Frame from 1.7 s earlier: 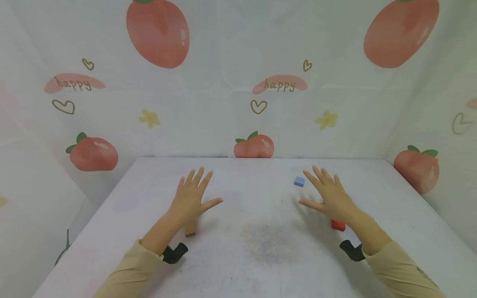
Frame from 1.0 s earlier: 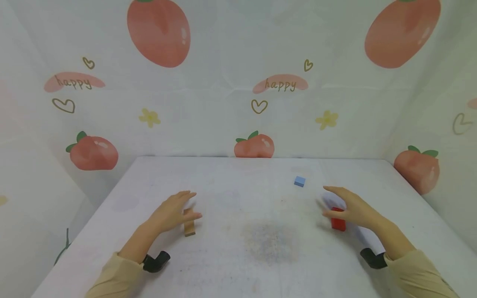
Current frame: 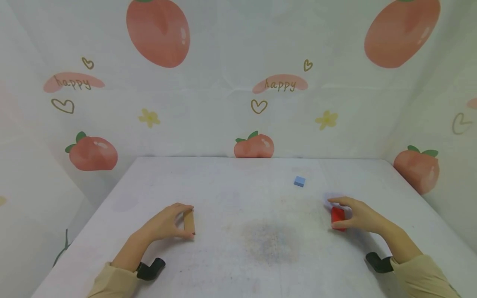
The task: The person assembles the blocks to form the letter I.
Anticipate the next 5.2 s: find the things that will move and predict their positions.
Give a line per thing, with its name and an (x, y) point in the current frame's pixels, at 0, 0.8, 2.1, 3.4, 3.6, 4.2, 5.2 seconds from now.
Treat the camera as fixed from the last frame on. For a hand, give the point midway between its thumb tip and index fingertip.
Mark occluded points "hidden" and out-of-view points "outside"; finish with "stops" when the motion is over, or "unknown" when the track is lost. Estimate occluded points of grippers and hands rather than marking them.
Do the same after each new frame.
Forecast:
plain wooden rectangular block: (189, 222) (190, 223) (202, 219) (222, 213) (225, 212) (233, 211) (245, 208)
left hand: (190, 223) (189, 224) (203, 221) (224, 214) (226, 213) (233, 212) (247, 210)
right hand: (329, 215) (331, 224) stops

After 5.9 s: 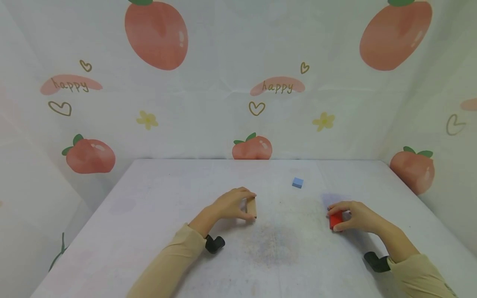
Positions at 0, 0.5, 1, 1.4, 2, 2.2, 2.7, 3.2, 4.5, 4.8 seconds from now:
plain wooden rectangular block: (251, 208) (256, 207) (260, 207) (263, 206) (267, 206) stops
left hand: (253, 209) (258, 209) (262, 208) (266, 207) (269, 208) (271, 209) (273, 209) (273, 210) (269, 207) (268, 210)

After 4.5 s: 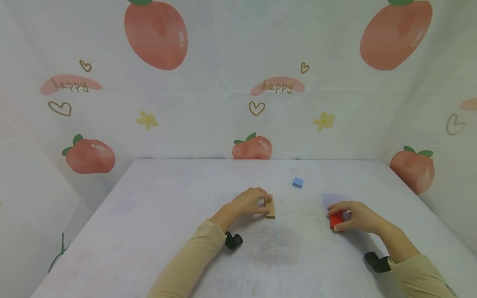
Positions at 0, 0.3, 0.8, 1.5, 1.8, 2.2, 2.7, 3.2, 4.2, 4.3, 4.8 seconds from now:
red rectangular block: hidden (336, 219) (336, 220) (336, 219) (335, 219) (331, 218) (325, 218) (319, 217) (310, 218) (309, 217) (305, 218)

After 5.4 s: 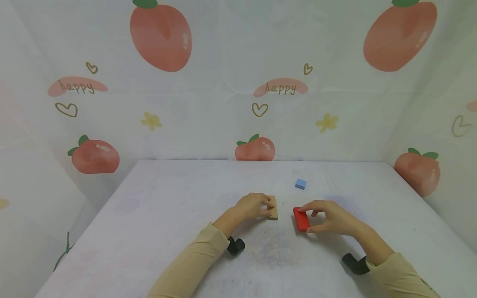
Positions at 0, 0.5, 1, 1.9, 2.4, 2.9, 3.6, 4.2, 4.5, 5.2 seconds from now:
red rectangular block: (301, 219) (298, 220) (295, 221) (293, 223) (291, 225) (290, 226) (287, 229) (284, 230) (283, 231) (280, 231)
right hand: (303, 224) (300, 224) (297, 226) (295, 228) (292, 230) (290, 231) (287, 233) (285, 233) (283, 234) (280, 234)

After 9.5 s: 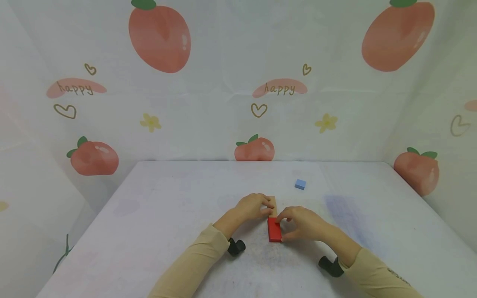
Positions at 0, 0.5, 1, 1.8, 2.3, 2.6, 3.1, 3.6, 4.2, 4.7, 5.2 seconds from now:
left hand: (270, 212) (272, 215) (272, 215) (270, 224) stops
right hand: (278, 233) (278, 233) (282, 227) (296, 211) (301, 202) (303, 198) (305, 192) (305, 187) stops

